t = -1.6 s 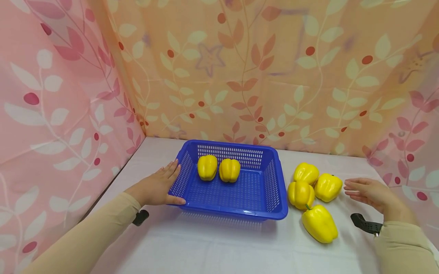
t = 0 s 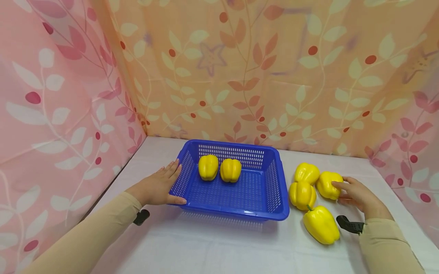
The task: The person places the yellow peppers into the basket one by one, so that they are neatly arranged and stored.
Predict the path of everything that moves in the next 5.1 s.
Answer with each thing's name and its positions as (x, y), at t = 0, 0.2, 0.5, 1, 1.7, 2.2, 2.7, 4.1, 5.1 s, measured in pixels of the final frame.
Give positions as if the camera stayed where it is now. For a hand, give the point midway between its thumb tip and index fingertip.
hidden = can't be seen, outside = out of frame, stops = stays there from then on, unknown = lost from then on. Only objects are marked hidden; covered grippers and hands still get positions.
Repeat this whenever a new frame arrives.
yellow bell pepper: (330, 186) (330, 186) (330, 186) (330, 187) (331, 188) (334, 184) (336, 180) (298, 149) (263, 153)

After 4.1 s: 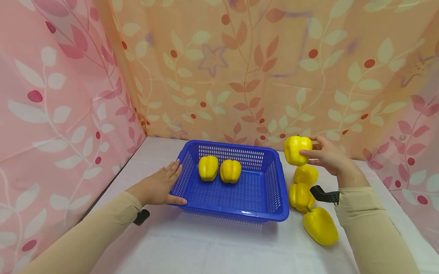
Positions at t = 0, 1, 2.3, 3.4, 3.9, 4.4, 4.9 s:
yellow bell pepper: (298, 151) (264, 154) (251, 165) (248, 170) stops
right hand: (303, 145) (266, 148) (251, 159) (248, 165) stops

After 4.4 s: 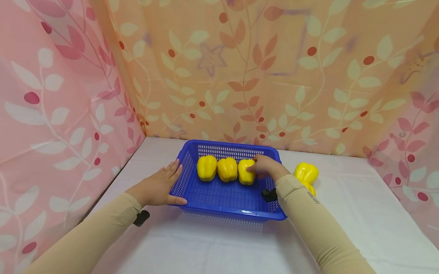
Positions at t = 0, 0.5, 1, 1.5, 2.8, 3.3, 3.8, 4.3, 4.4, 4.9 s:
right hand: (249, 167) (249, 166) (252, 163) (254, 159) (293, 157) (312, 170) (322, 187) (323, 201) (322, 204) (320, 209)

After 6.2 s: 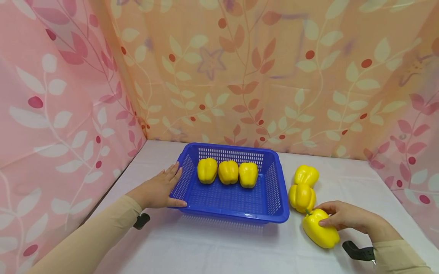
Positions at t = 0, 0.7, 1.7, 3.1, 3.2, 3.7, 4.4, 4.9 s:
yellow bell pepper: (320, 228) (321, 229) (315, 196) (260, 170) (255, 170) (239, 172) (224, 176) (218, 179)
right hand: (317, 219) (317, 219) (315, 186) (259, 162) (254, 162) (235, 165) (220, 170) (214, 175)

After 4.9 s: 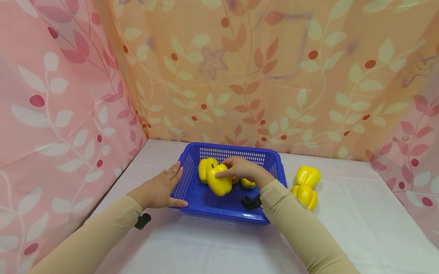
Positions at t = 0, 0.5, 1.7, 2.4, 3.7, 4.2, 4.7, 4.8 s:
yellow bell pepper: (219, 180) (217, 187) (219, 197) (214, 194) (206, 194) stops
right hand: (215, 175) (212, 182) (211, 193) (213, 187) stops

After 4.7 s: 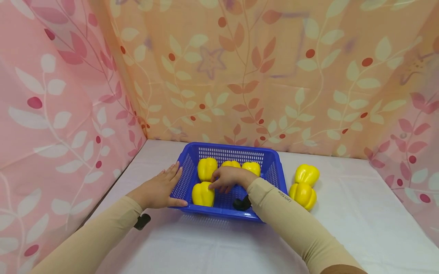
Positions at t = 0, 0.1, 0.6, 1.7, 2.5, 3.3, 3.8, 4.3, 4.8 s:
right hand: (209, 188) (210, 188) (215, 179) (251, 163) (293, 166) (314, 184) (313, 190) (307, 196) (308, 202)

